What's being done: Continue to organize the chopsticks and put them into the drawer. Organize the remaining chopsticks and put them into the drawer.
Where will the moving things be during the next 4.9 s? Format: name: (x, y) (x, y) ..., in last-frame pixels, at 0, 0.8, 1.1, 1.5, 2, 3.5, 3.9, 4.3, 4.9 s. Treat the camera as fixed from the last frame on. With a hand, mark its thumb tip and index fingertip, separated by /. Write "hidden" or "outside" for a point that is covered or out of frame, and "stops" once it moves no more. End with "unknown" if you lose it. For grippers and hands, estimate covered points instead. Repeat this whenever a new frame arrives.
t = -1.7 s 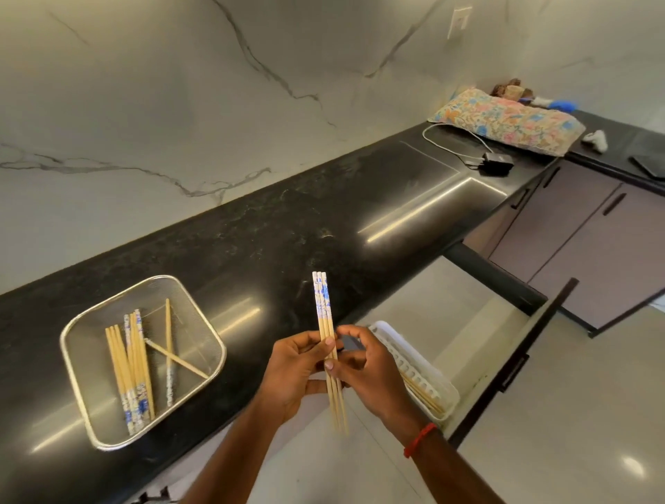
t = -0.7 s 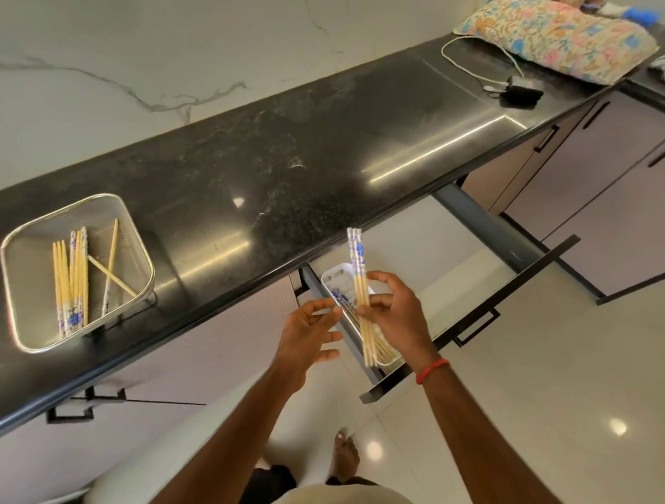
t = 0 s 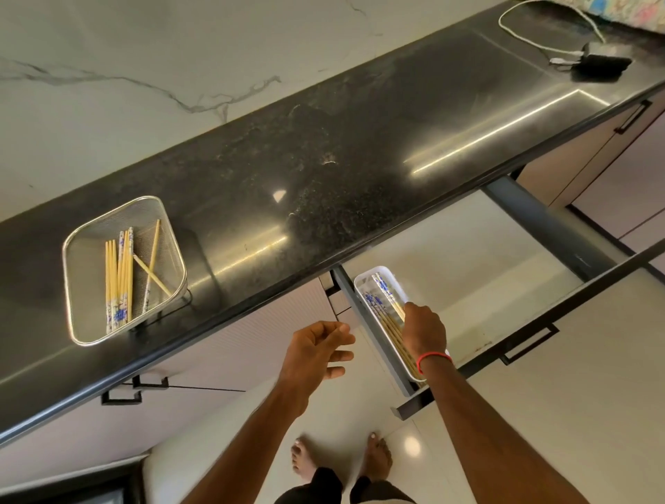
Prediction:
bunch of wooden chopsticks with blue-white ends: (130, 274) (130, 274) (130, 274) (130, 274) (130, 274) (130, 274) (130, 274) (138, 248) (65, 275)
left hand: (342, 324)/(349, 330) (342, 336)/(351, 341) (342, 341)/(349, 347) (333, 337)/(341, 343) (311, 332)/(320, 338) (60, 266)/(77, 266) (56, 268)/(70, 266) (65, 255)/(82, 255) (38, 267)/(47, 263)
right hand: (407, 318)/(408, 315) (409, 327)/(405, 327) (407, 327)/(403, 327) (406, 329)/(402, 328) (393, 324)/(397, 333) (109, 276)/(116, 267) (132, 288)/(121, 270) (127, 273)/(122, 249) (88, 283)/(92, 276)

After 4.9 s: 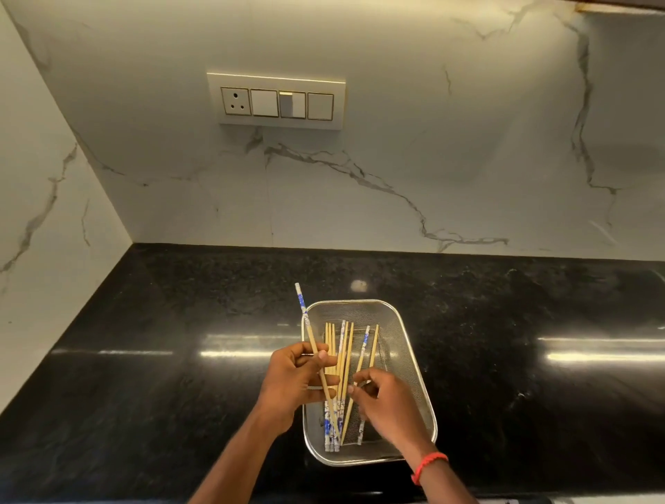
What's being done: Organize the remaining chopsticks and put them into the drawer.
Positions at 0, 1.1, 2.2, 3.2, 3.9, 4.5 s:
bunch of wooden chopsticks with blue-white ends: (318, 361) (326, 383) (325, 382) (324, 391) (339, 391) (338, 391)
left hand: (322, 354)/(326, 351) (330, 374)/(338, 374) (327, 375)/(334, 376) (324, 378)/(333, 379) (346, 377)/(348, 378) (343, 380)/(346, 381)
right hand: (346, 388)/(348, 380) (349, 384)/(348, 379) (331, 342)/(333, 336) (339, 388)/(348, 362) (366, 362)/(356, 352) (368, 360)/(371, 346)

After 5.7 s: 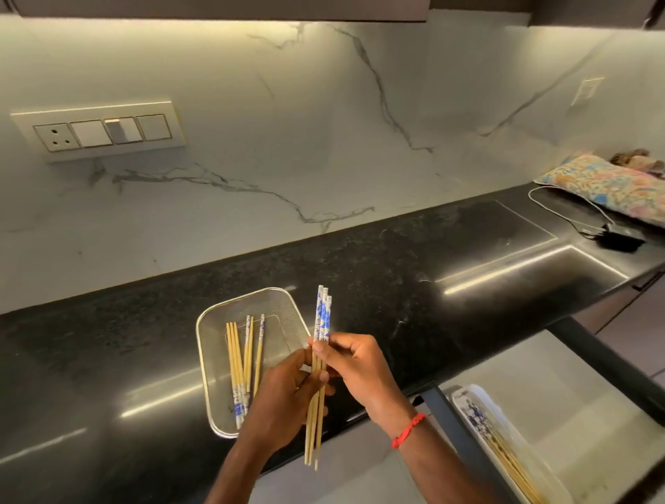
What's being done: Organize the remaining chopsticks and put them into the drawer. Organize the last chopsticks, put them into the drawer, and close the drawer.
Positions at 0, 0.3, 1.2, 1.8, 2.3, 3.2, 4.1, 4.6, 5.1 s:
bunch of wooden chopsticks with blue-white ends: (317, 375) (390, 411) outside (586, 467) (536, 438) (511, 450) hidden hidden hidden
left hand: (321, 371)/(326, 365) (395, 409)/(401, 401) outside outside (555, 498)/outside (543, 498)/(532, 496) (485, 416)/(473, 414) (403, 414)/(402, 416) (303, 377)/(306, 377)
right hand: (314, 339)/(309, 346) (398, 365)/(383, 374) (536, 500)/(535, 484) (578, 474)/(575, 461) (529, 436)/(534, 440) (521, 468)/(516, 467) (493, 403)/(489, 389) (444, 397)/(441, 395) (340, 377)/(340, 372)

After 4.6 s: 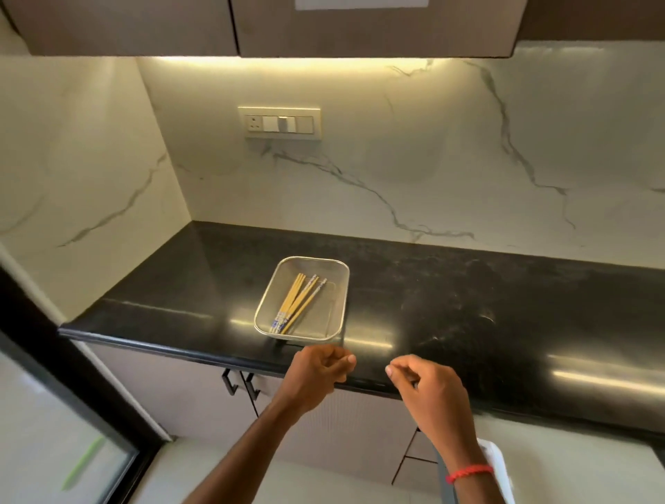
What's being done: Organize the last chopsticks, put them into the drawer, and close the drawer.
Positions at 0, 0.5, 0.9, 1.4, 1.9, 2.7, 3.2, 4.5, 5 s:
bunch of wooden chopsticks with blue-white ends: (301, 303) (301, 303) (301, 303) (301, 303) (299, 293) (278, 289) (277, 289) (270, 291) (280, 291)
left hand: (351, 358)/(353, 364) (305, 305)/(308, 308) (281, 272)/(284, 275) (282, 272)/(284, 272) (283, 278)/(286, 277) (275, 279)/(278, 275) (273, 275)/(278, 275) (264, 281)/(271, 279) (274, 284)/(279, 279)
right hand: (389, 367)/(391, 367) (326, 317)/(330, 316) (288, 302)/(295, 297) (282, 307)/(284, 310) (289, 297)/(291, 290) (286, 300)/(303, 290) (292, 270)/(292, 263) (296, 286)/(302, 279) (279, 269)/(278, 263)

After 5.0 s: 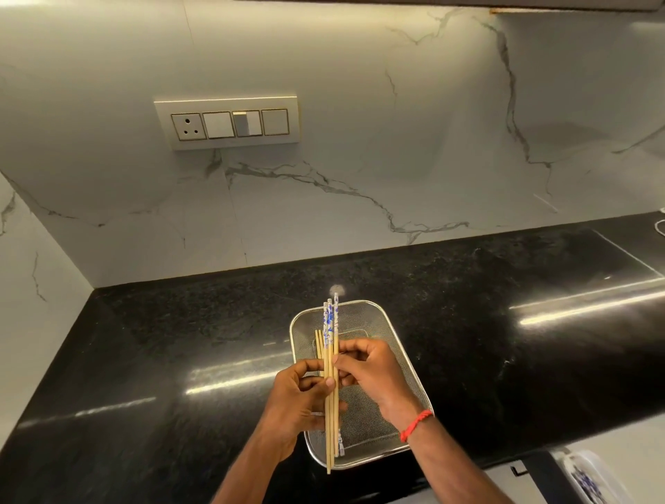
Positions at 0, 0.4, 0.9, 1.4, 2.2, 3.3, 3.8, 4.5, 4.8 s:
bunch of wooden chopsticks with blue-white ends: (331, 382) (351, 385) (382, 386) (436, 400) (611, 478) outside outside outside outside
left hand: (332, 384)/(331, 372) (350, 386)/(350, 373) (383, 388)/(385, 375) (436, 403)/(437, 388) outside outside outside outside outside
right hand: (333, 359)/(329, 351) (352, 369)/(350, 364) (381, 369)/(377, 362) (437, 383)/(429, 376) (617, 469)/(609, 453) outside outside outside outside

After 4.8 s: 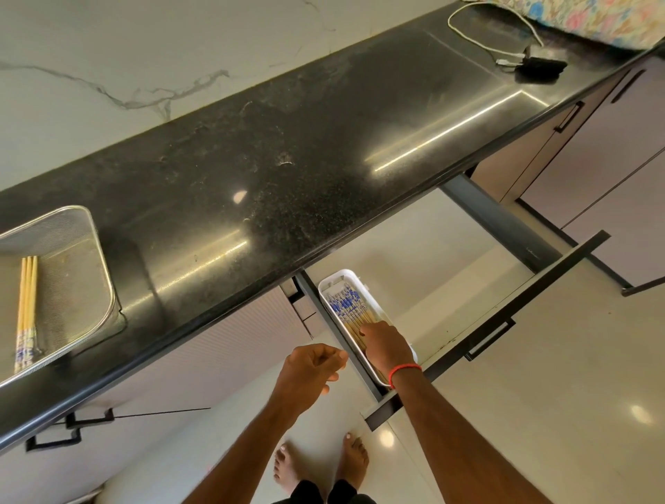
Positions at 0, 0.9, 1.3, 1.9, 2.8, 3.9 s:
bunch of wooden chopsticks with blue-white ends: (27, 313) (27, 313) (27, 313) (27, 313) (21, 313) outside
left hand: (342, 350)/(343, 358) (168, 312)/(181, 313) (41, 312)/(60, 311) outside outside outside
right hand: (371, 338)/(367, 337) (197, 294)/(203, 280) (86, 293)/(95, 284) outside outside outside

